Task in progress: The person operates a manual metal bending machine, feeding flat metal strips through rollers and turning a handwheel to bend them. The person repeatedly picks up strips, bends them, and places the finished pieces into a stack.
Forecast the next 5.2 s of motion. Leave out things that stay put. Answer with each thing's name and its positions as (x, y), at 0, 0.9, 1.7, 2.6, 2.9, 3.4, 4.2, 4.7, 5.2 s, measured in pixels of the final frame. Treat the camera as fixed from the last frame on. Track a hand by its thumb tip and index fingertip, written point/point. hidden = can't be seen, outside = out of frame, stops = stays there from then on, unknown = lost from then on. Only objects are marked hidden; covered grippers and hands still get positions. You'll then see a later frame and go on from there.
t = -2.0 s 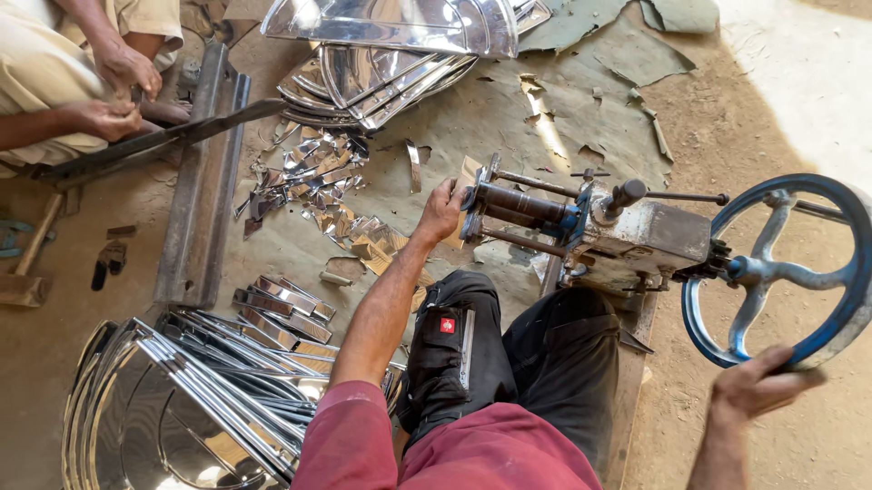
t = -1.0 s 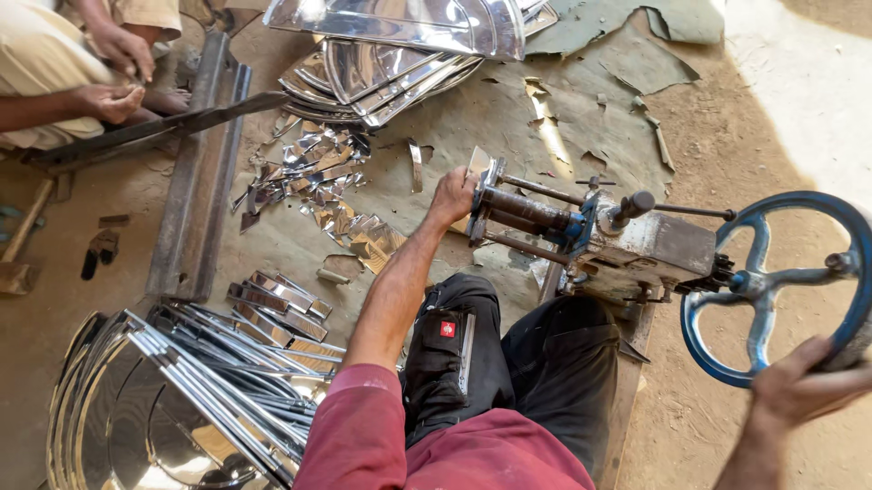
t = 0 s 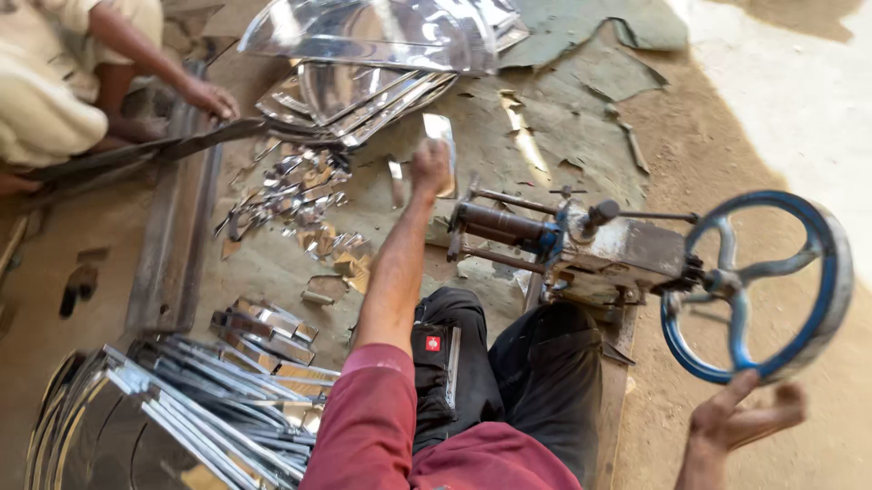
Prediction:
blue spoked handwheel: (752, 286) (749, 310) (752, 293) (753, 291) (752, 287) (760, 292) (755, 306) (749, 303) (753, 293)
black adjusting screw lever: (647, 215) (636, 255) (559, 228) stops
shiny metal strip: (440, 152) (432, 278) (441, 241) (451, 199) (454, 188) (423, 153) (433, 271) (439, 241) (447, 218)
left hand: (444, 127)/(443, 143) (427, 263)/(429, 242) (441, 230)/(439, 211) (451, 187)/(451, 173) (457, 176)/(455, 168) (420, 140)/(417, 130) (431, 268)/(429, 233) (437, 241)/(429, 211) (446, 218)/(442, 214)
right hand: (755, 372)/(780, 382) (707, 258)/(745, 239) (774, 359)/(791, 367) (776, 360)/(778, 370) (803, 211)/(838, 215) (726, 379)/(760, 398) (671, 159)/(735, 131) (803, 326)/(817, 328) (831, 235)/(840, 253)

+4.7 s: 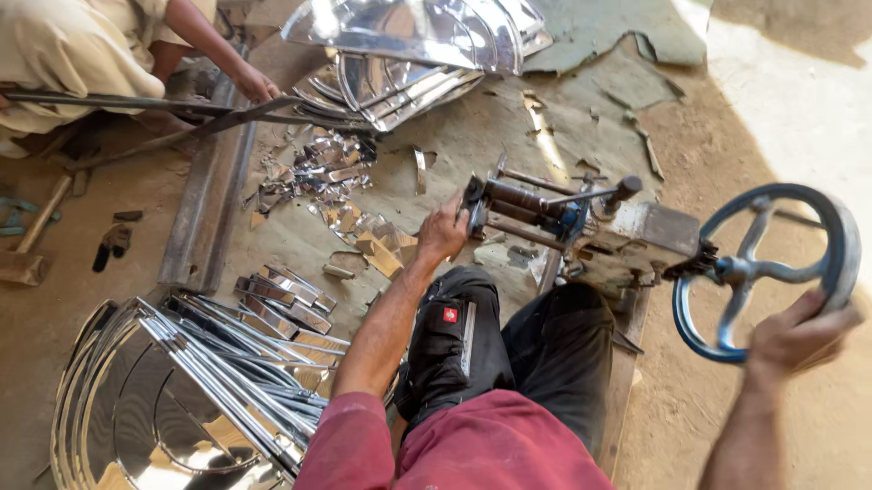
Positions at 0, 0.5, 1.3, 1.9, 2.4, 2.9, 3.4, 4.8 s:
black adjusting screw lever: (589, 195) (589, 195) (589, 195) (589, 195) (589, 195) (589, 195) (589, 195) (672, 195)
shiny metal strip: (467, 211) (476, 190) (484, 160) (486, 146) (467, 178) (471, 331) (563, 284) hidden
left hand: (466, 210)/(459, 183) (476, 189)/(471, 187) (488, 151)/(483, 150) (488, 131)/(482, 130) (457, 177)/(461, 175) (458, 293)/(450, 292) (483, 297)/(464, 274) (497, 251)/(486, 240)
right hand: (811, 294)/(824, 297) (839, 215)/(848, 235) (828, 273)/(861, 278) (791, 322)/(795, 323) (602, 322)/(616, 311) (481, 294)/(481, 285) (552, 281)/(560, 272) (604, 150)/(614, 154)

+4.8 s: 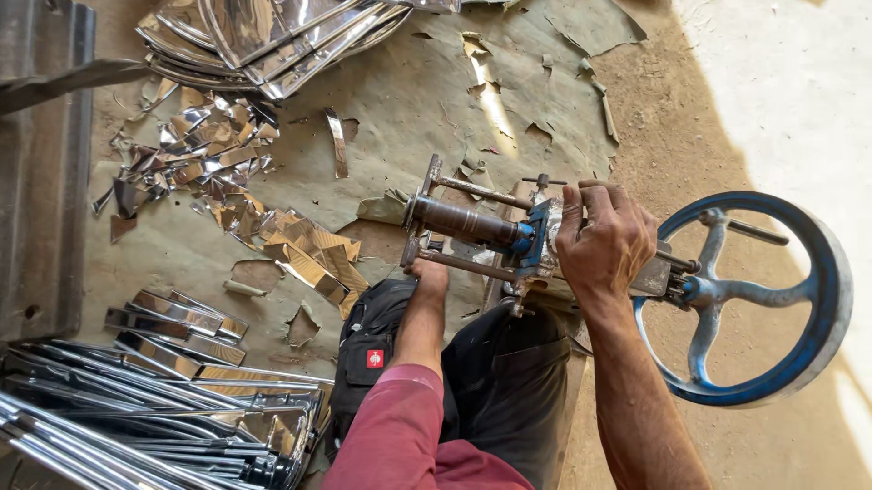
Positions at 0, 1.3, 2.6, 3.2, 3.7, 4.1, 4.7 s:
blue spoked handwheel: (736, 297) (736, 297) (723, 297) (733, 309) (729, 306) (723, 298) (738, 318)
shiny metal strip: hidden (468, 296) (382, 280) (381, 275) (380, 269) (383, 269) (390, 245)
left hand: (436, 259)/(423, 244) (459, 309)/(453, 300) (375, 271)/(375, 240) (373, 267)/(378, 237) (379, 255)/(376, 226) (380, 260)/(379, 226) (385, 233)/(392, 224)
right hand: (568, 187)/(580, 190) (568, 188)/(580, 198) (678, 386)/(675, 385) (835, 281)/(814, 278) (745, 382)/(782, 384) (821, 247)/(806, 261) (794, 409)/(800, 403)

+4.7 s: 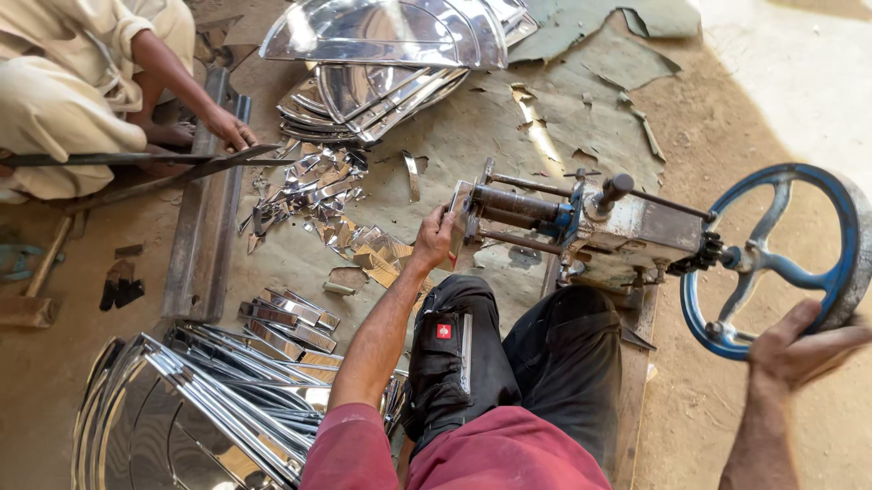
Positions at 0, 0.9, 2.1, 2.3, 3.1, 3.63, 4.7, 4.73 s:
black adjusting screw lever: (664, 201) (664, 201) (664, 201) (664, 201) (664, 201) (633, 232) stops
shiny metal strip: (456, 222) (466, 197) (469, 179) (469, 179) (439, 145) (434, 253) (460, 212) (460, 208)
left hand: (452, 210)/(458, 207) (461, 185)/(465, 188) (473, 164)/(467, 173) (471, 166)/(466, 179) (435, 128)/(442, 138) (431, 249)/(424, 222) (463, 205)/(460, 195) (464, 206)/(461, 200)
right hand: (821, 318)/(833, 319) (782, 337)/(798, 341) (840, 190)/(847, 200) (819, 164)/(826, 180) (785, 303)/(816, 302) (630, 268)/(659, 239) unknown

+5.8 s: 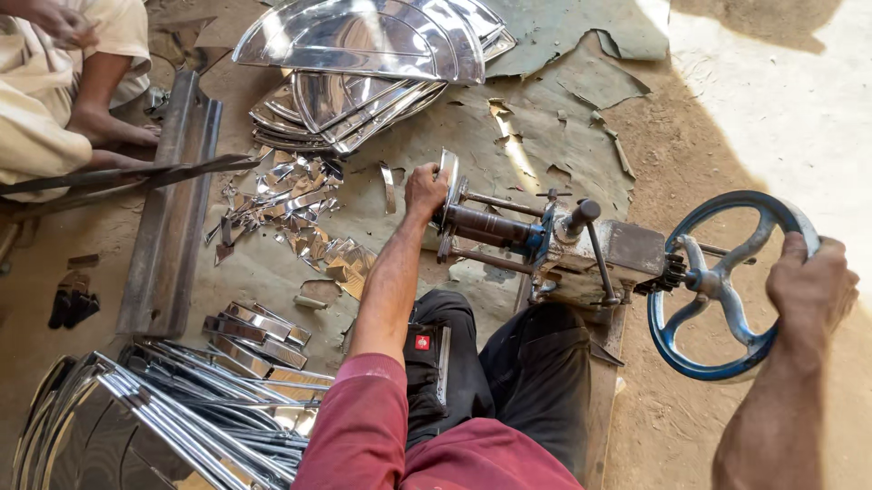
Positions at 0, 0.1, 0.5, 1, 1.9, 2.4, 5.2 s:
blue spoked handwheel: (726, 284) (726, 286) (734, 295) (729, 326) (728, 293) hidden hidden
black adjusting screw lever: (599, 256) (599, 256) (599, 256) (546, 199) stops
shiny metal strip: (447, 182) (446, 181) (381, 178) (412, 269) (428, 246) (430, 234) hidden
left hand: (451, 162)/(445, 163) (451, 159)/(444, 161) (380, 168)/(386, 171) (412, 264)/(409, 240) (429, 240)/(427, 212) (432, 224)/(432, 211) (372, 287)/(356, 294)
right hand: (799, 240)/(810, 254) (797, 253)/(802, 266) (681, 351)/(714, 344) (454, 162)/(468, 137) (781, 327)/(784, 326) unknown

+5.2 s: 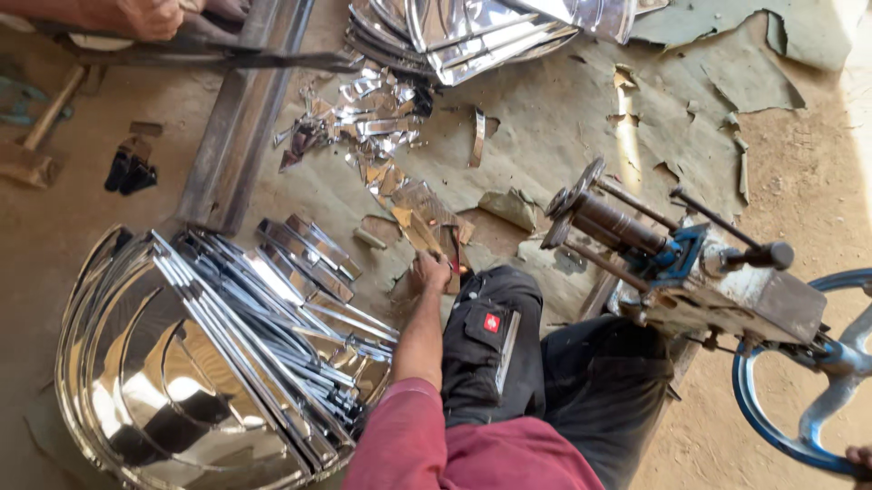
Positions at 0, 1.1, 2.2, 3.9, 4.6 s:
shiny metal strip: (424, 242) (431, 269) (529, 247) (533, 236) (552, 213)
left hand: (449, 247)/(428, 249) (439, 273)/(425, 257) (523, 245)/(525, 215) (534, 226)/(535, 197) (559, 198)/(557, 197)

